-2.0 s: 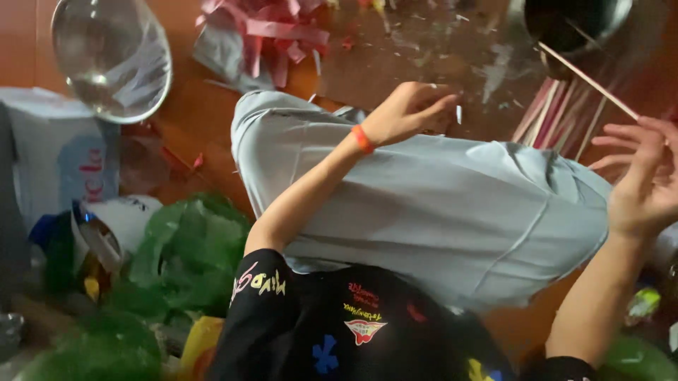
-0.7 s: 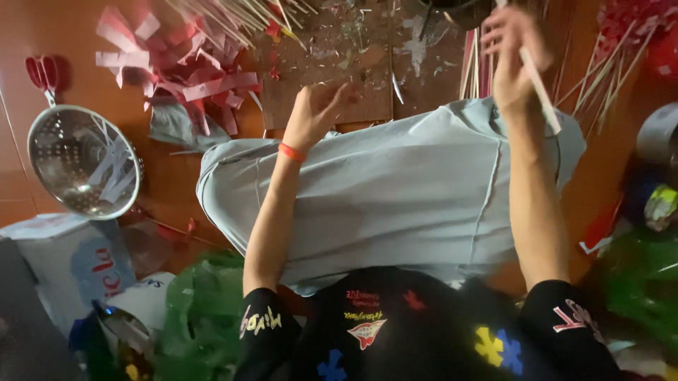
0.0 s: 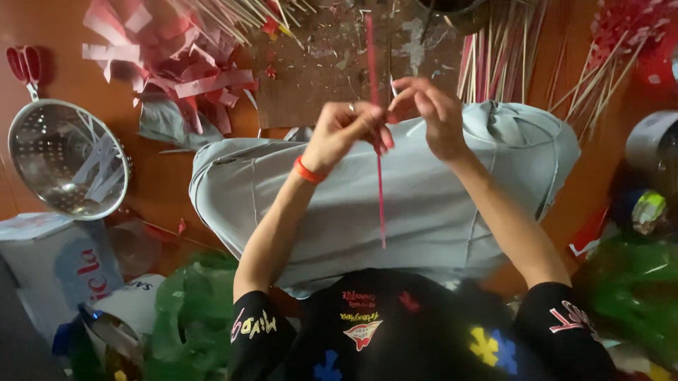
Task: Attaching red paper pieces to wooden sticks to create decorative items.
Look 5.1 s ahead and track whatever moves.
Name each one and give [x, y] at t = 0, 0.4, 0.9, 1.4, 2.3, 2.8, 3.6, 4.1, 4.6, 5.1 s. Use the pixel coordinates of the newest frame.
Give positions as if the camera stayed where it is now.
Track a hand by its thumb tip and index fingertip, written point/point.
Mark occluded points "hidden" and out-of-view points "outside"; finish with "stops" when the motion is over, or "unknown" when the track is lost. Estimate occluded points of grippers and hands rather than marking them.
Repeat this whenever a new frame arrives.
thin red wooden stick: [376, 131] [398, 136] [409, 126] [409, 134] [410, 135] [419, 118] [441, 86] [428, 94] [424, 98] [423, 97]
red paper strip: hidden hidden hidden hidden hidden [284, 51] [356, 51] [357, 76] [342, 87] [354, 92]
left hand: [371, 106]/[389, 119] [383, 124]/[396, 137] [204, 82]/[197, 71] [231, 84]/[231, 65] [235, 78]/[235, 74] [265, 44]/[270, 37] [324, 77]/[326, 61] [333, 94]/[330, 63] [323, 101]/[319, 83] [327, 106]/[322, 87]
right hand: [417, 93]/[399, 79] [400, 99]/[386, 114] [410, 81]/[396, 97] [407, 89]/[394, 106] [408, 90]/[394, 104] [416, 77]/[392, 92] [387, 88]/[378, 72] [381, 93]/[375, 81] [371, 103]/[366, 79] [373, 102]/[370, 81]

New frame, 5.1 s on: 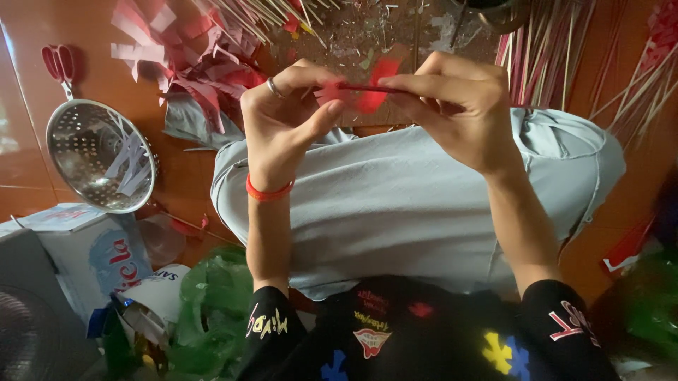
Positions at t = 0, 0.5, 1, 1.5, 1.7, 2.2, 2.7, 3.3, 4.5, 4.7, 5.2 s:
thin red wooden stick: [445, 95] [449, 90] [469, 89] [473, 89] [473, 89] [462, 86] [436, 95] [411, 109] [405, 99] stops
red paper strip: [371, 89] [352, 73] [335, 86] [357, 57] [370, 76] [355, 90] [352, 91] [352, 69] [355, 79] [348, 86] [337, 84]
left hand: [341, 104]/[337, 83] [341, 91]/[337, 90] [345, 97]/[337, 94] [345, 97]/[336, 87] [346, 97]/[341, 84] [339, 95]/[340, 95] [338, 90]/[334, 84] [341, 90]/[336, 89] [353, 95]/[344, 77] [357, 94]/[349, 77] [347, 91]/[340, 88]
right hand: [391, 99]/[388, 76] [404, 95]/[392, 78] [400, 95]/[394, 74] [415, 93]/[396, 75] [407, 92]/[398, 79] [398, 91]/[397, 78] [392, 99]/[388, 81] [389, 102]/[380, 90] [385, 97]/[386, 81] [383, 99]/[385, 85] [377, 102]/[379, 85]

